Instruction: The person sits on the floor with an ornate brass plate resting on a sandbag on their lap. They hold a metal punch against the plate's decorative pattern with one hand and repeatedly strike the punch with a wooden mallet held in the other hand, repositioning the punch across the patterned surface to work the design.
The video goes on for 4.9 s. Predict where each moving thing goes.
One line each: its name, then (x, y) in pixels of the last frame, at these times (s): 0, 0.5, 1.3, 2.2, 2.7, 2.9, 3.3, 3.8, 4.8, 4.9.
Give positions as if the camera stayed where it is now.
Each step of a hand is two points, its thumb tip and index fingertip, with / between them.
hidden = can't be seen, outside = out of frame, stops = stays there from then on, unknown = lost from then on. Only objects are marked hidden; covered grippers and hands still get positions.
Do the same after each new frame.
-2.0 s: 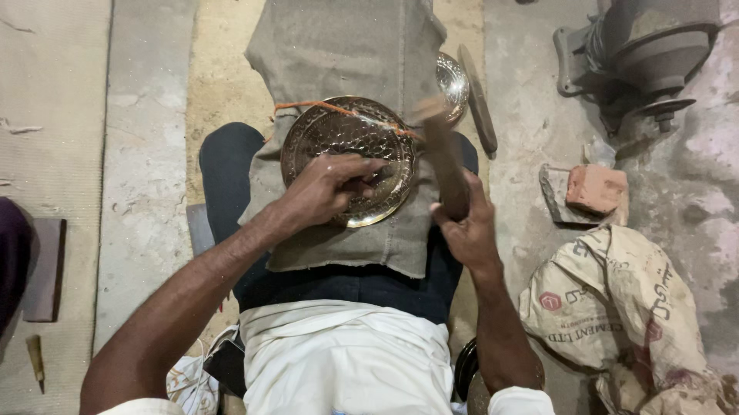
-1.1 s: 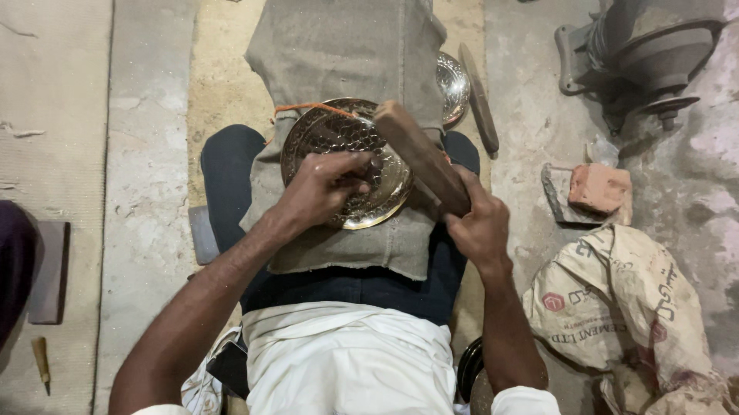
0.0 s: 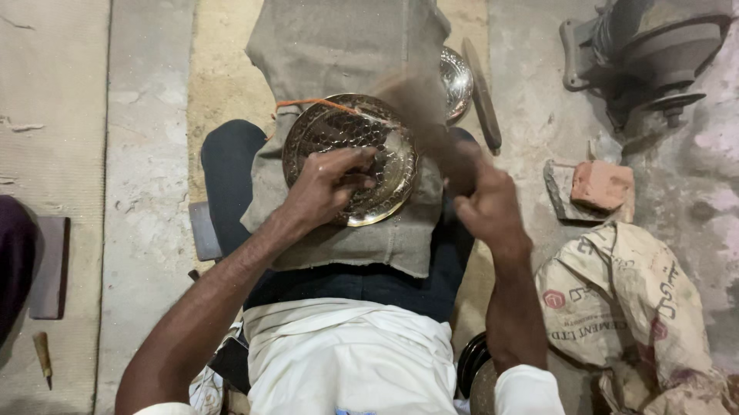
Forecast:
wooden stick mallet: (433, 138) (412, 156) (410, 156) (444, 118) (414, 136) (431, 122) (412, 148) (412, 141) (410, 147) (414, 134)
small metal punch: (374, 158) (363, 160) hidden (360, 156) (358, 157) (364, 156) stops
left hand: (367, 177)/(375, 156) (371, 179)/(376, 164) (366, 179)/(377, 164) (358, 177)/(368, 150) (356, 173)/(367, 158) (358, 176)/(369, 153) (353, 170)/(370, 150) (359, 176)/(366, 151) (343, 177)/(366, 149) (350, 175)/(368, 148)
right hand: (466, 199)/(460, 150) (467, 195)/(455, 154) (463, 202)/(451, 155) (436, 168)/(451, 127) (474, 182)/(460, 131) (461, 164)/(466, 126) (471, 182)/(447, 136) (460, 182)/(452, 133) (465, 183)/(447, 143) (456, 186)/(450, 137)

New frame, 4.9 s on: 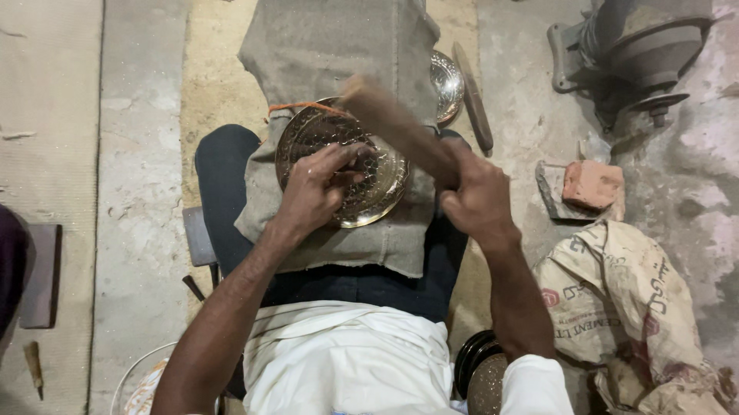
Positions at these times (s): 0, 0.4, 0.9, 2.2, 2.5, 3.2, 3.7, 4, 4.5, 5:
wooden stick mallet: (406, 136) (384, 144) (409, 120) (418, 129) (422, 157) (421, 161) (427, 129) (420, 142) (418, 164) (418, 162)
small metal punch: (361, 156) (269, 130) (338, 154) (342, 167) (335, 170) (333, 170) (342, 164) (342, 166) (342, 167) (349, 166)
left hand: (344, 178)/(362, 151) (291, 154)/(273, 117) (350, 182)/(343, 146) (339, 187)/(344, 159) (341, 192)/(344, 162) (332, 190)/(341, 161) (337, 187)/(341, 158) (337, 182)/(347, 161) (346, 188)/(349, 161) (342, 188)/(352, 160)
right hand: (450, 187)/(443, 139) (399, 191)/(411, 161) (414, 174)/(437, 136) (462, 172)/(443, 133) (466, 183)/(446, 149) (469, 181)/(444, 149) (457, 181)/(448, 146) (454, 195)/(450, 152) (456, 190)/(445, 163) (455, 197)/(449, 157)

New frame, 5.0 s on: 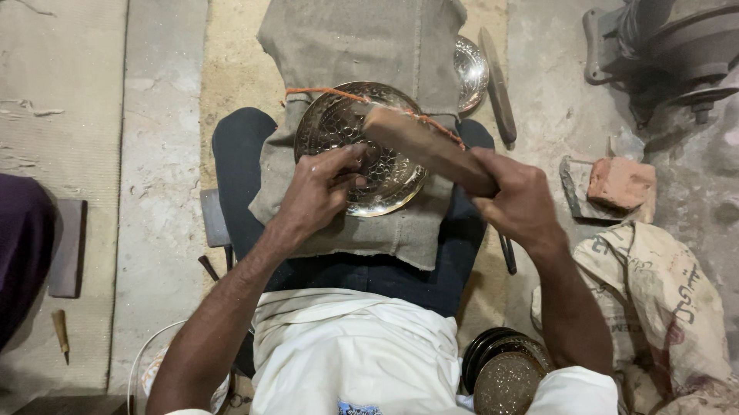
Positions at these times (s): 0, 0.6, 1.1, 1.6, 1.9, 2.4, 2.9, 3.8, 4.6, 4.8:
wooden stick mallet: (436, 153) (425, 167) (428, 166) (448, 145) (466, 125) (469, 148) (453, 185) (434, 193) (432, 201) (441, 189)
left hand: (357, 177)/(368, 149) (356, 180)/(365, 162) (352, 177)/(368, 156) (340, 179)/(367, 151) (355, 174)/(366, 146) (355, 161)/(361, 137) (361, 173)/(373, 151) (358, 172)/(372, 149) (351, 169)/(371, 149) (352, 169)/(373, 147)
right hand: (472, 191)/(469, 149) (467, 205)/(460, 172) (464, 203)/(458, 173) (461, 199)/(462, 163) (459, 184)/(479, 148) (462, 218)/(482, 181) (458, 240)/(456, 221) (444, 245)/(455, 233) (447, 245)/(459, 225) (449, 243)/(461, 227)

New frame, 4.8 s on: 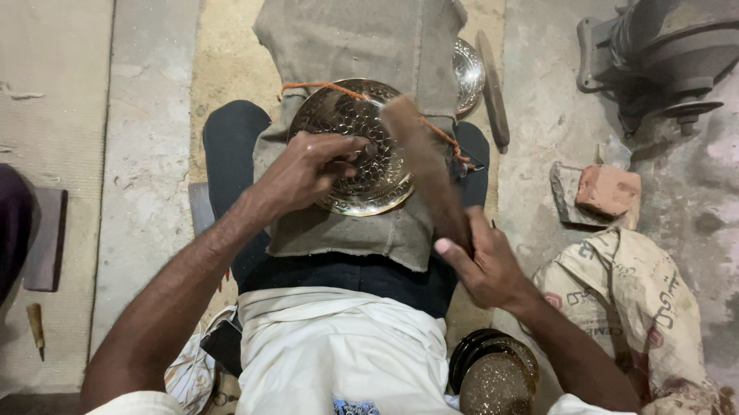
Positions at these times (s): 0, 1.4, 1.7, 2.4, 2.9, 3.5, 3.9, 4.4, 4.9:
wooden stick mallet: (434, 190) (439, 123) (397, 100) (384, 121) (388, 135) (381, 128) (395, 107) (382, 124) (371, 120)
small metal punch: (367, 151) (344, 142) (342, 146) (344, 144) (341, 151) (343, 145) (342, 141) (332, 150) (333, 150)
left hand: (345, 166)/(367, 146) (345, 155)/(352, 141) (340, 160)/(346, 140) (340, 162)/(347, 143) (340, 162)/(348, 150) (331, 162)/(346, 142) (342, 155)/(347, 137) (345, 165)/(343, 147) (347, 169)/(340, 148)
right hand: (441, 244)/(452, 228) (444, 175)/(464, 129) (426, 144)/(425, 102) (435, 149)/(427, 112) (436, 176)/(420, 125) (420, 168)/(422, 125) (430, 158)/(433, 113) (435, 130)/(425, 100) (429, 145)/(410, 102)

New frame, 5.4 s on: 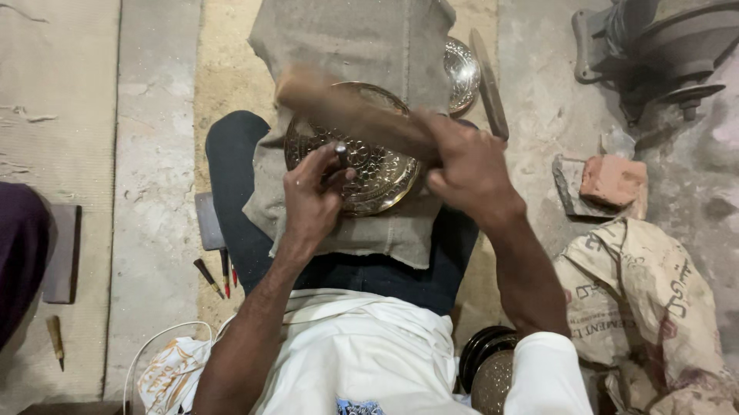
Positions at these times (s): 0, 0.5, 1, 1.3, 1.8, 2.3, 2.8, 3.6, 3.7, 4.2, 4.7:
wooden stick mallet: (369, 121) (397, 143) (394, 138) (384, 122) (417, 139) (435, 140) (463, 151) (438, 239) (457, 238) (472, 233) (450, 238)
small metal punch: (339, 153) (334, 160) (334, 160) (335, 151) (335, 156) hidden hidden (398, 169) stops
left hand: (347, 172)/(346, 149) (340, 169)/(348, 155) (339, 171)/(348, 149) (346, 166)/(342, 147) (348, 158)/(347, 142) outside/(596, 394) (412, 250)/(458, 236) (376, 182)/(387, 188) (381, 183)/(404, 180) stops
right hand: (435, 162)/(412, 110) (434, 176)/(429, 129) (440, 157)/(427, 128) (448, 141)/(430, 109) (474, 154)/(458, 136) (469, 192)/(466, 164) (450, 220)/(470, 181) (424, 272)/(427, 268) (438, 274)/(437, 265) (437, 274)/(439, 253) (432, 285)/(438, 261)

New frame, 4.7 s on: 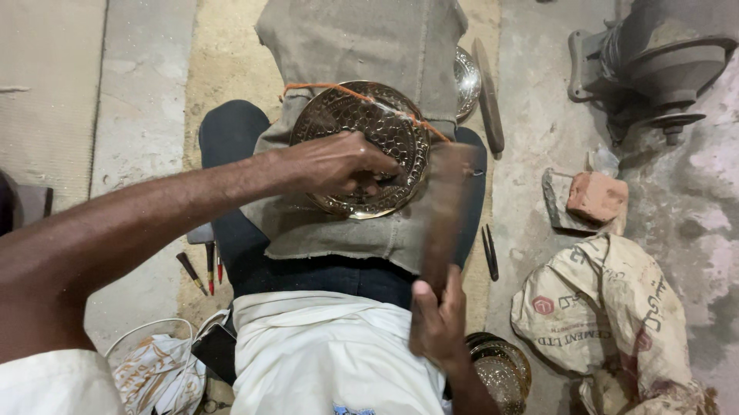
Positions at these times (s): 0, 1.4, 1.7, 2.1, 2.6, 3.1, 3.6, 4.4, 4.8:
wooden stick mallet: (440, 244) (442, 243) (436, 240) (436, 237) (473, 209) (436, 208) (452, 224) (492, 201) (477, 193)
small metal punch: (393, 171) (390, 187) (392, 174) (393, 180) (389, 167) (388, 168) (386, 167) (385, 159) (386, 167)
left hand: (371, 183)/(399, 178) (375, 196)/(394, 192) (372, 185)/(393, 178) (367, 183)/(396, 185) (368, 180)/(388, 161) (352, 180)/(386, 161) (349, 177)/(385, 160) (370, 186)/(386, 155) (367, 186)/(389, 161)
right hand: (421, 290)/(426, 266) (403, 276)/(409, 258) (413, 275)/(416, 265) (412, 276)/(425, 259) (436, 256)/(431, 247) (434, 260)/(442, 250) (434, 261)/(463, 228) (457, 247)/(457, 221) (457, 216)/(477, 188)

